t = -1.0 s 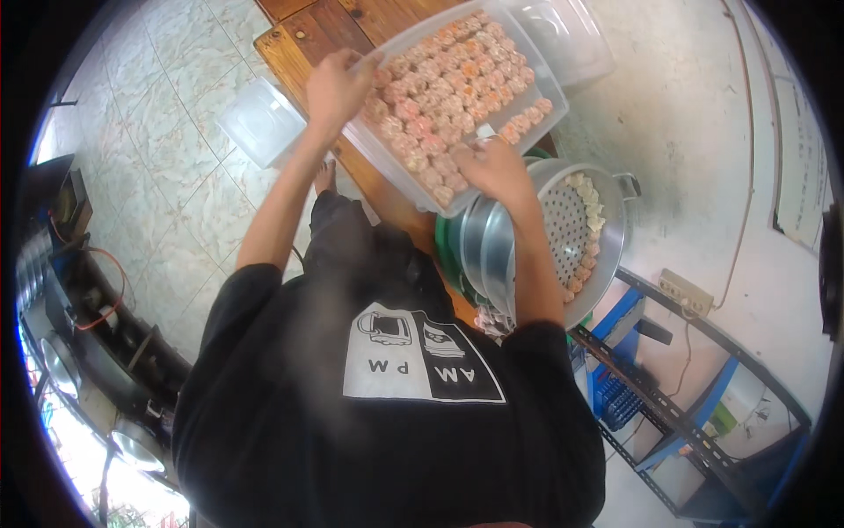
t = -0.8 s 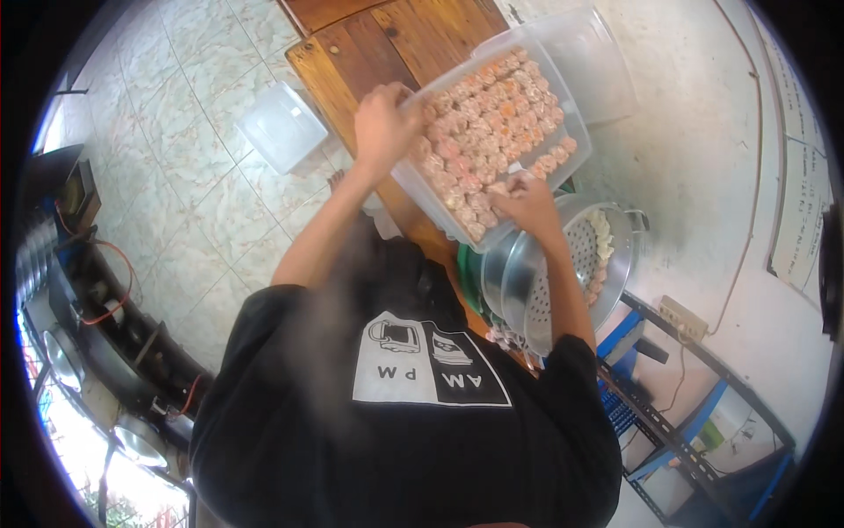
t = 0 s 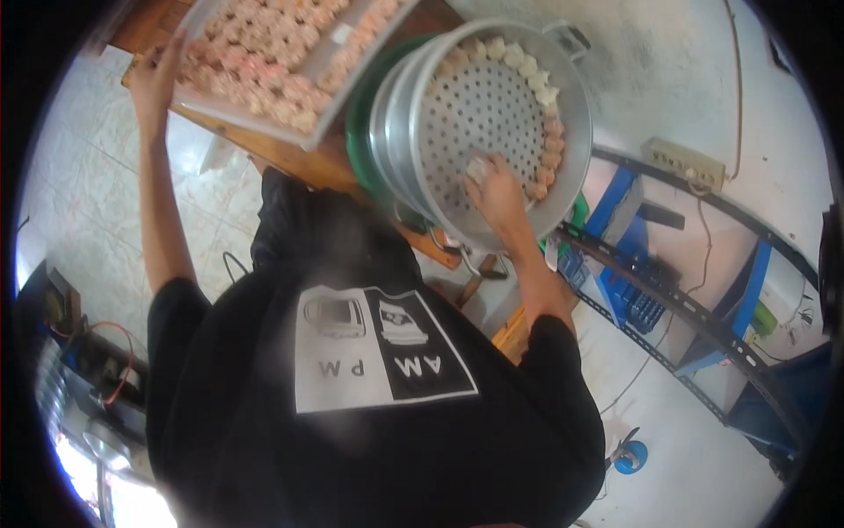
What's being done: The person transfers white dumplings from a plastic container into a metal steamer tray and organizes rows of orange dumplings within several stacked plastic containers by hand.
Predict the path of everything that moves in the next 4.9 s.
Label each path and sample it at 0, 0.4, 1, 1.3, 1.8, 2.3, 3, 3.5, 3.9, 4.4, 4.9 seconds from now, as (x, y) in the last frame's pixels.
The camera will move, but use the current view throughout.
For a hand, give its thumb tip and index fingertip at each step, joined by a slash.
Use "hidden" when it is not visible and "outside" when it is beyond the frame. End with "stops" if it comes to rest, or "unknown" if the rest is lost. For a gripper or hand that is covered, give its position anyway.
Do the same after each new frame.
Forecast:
clear plastic container of dumplings: (277, 55) (259, 53) (295, 36) (281, 24) (296, 36) (267, 52) (303, 33) (284, 17) (295, 34) (276, 42) (278, 38)
pale orange dumpling: (477, 169) (524, 194) (536, 191) stops
pale orange dumpling: (303, 120) (303, 120) (303, 120) (313, 86) (444, 81) (511, 179) hidden hidden (515, 210) stops
pale orange dumpling: (304, 121) (304, 121) (304, 121) (304, 121) (304, 121) (304, 121) (304, 121) (307, 94) (400, 74) (506, 179) (498, 213)
left hand: (181, 38)/(176, 48) (169, 36)/(162, 41) (189, 38)/(184, 46) (197, 34)/(197, 40) (187, 42)/(188, 46) (172, 39)/(165, 50) (186, 34)/(180, 41) (201, 37)/(198, 44) (184, 43)/(186, 51) (171, 40)/(165, 51) (168, 42)/(164, 50)
right hand: (470, 176)/(476, 162) (524, 201)/(526, 186) (403, 146)/(408, 116) (308, 86)/(328, 80) (421, 66)/(426, 48) (500, 186)/(505, 173) (483, 194)/(487, 172) (309, 84)/(321, 83) (381, 78)/(384, 76) (492, 187)/(500, 177) (496, 226)/(507, 213)

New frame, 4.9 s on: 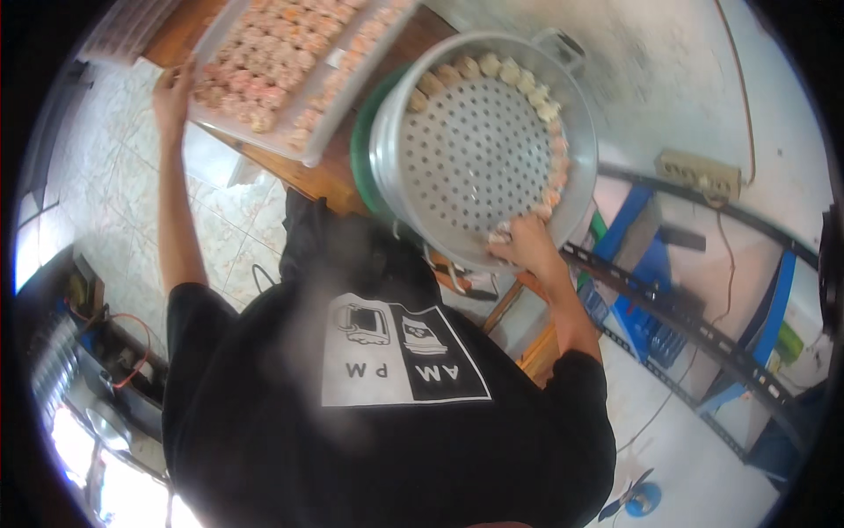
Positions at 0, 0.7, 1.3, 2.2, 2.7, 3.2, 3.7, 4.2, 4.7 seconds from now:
clear plastic container of dumplings: (290, 63) (283, 44) (304, 61) (303, 53) (295, 41) (298, 55) (285, 53) (304, 45) (300, 48)
orange dumpling: hidden (411, 29) (494, 200) (468, 233) stops
orange dumpling: (383, 18) (383, 18) (383, 18) (383, 18) (395, 0) (475, 186) (471, 227) (451, 217) (420, 203)
orange dumpling: (371, 32) (371, 32) (371, 32) (371, 32) (371, 32) (371, 32) (371, 32) (384, 36) (465, 34)
left hand: (192, 62)/(190, 68) (217, 62)/(216, 69) (205, 58)/(205, 68) (198, 62)/(200, 68) (212, 62)/(214, 69) (200, 58)/(202, 70) (190, 61)/(192, 71) (213, 56)/(214, 67) (208, 62)/(211, 73)
right hand: (499, 249)/(511, 236) (404, 17)/(413, 10) (488, 202)/(501, 209) (427, 121)/(451, 112) (395, 9)/outside (468, 197)/(473, 191) (450, 244)/(465, 238) (374, 38)/(402, 32) (460, 37)/(471, 22)

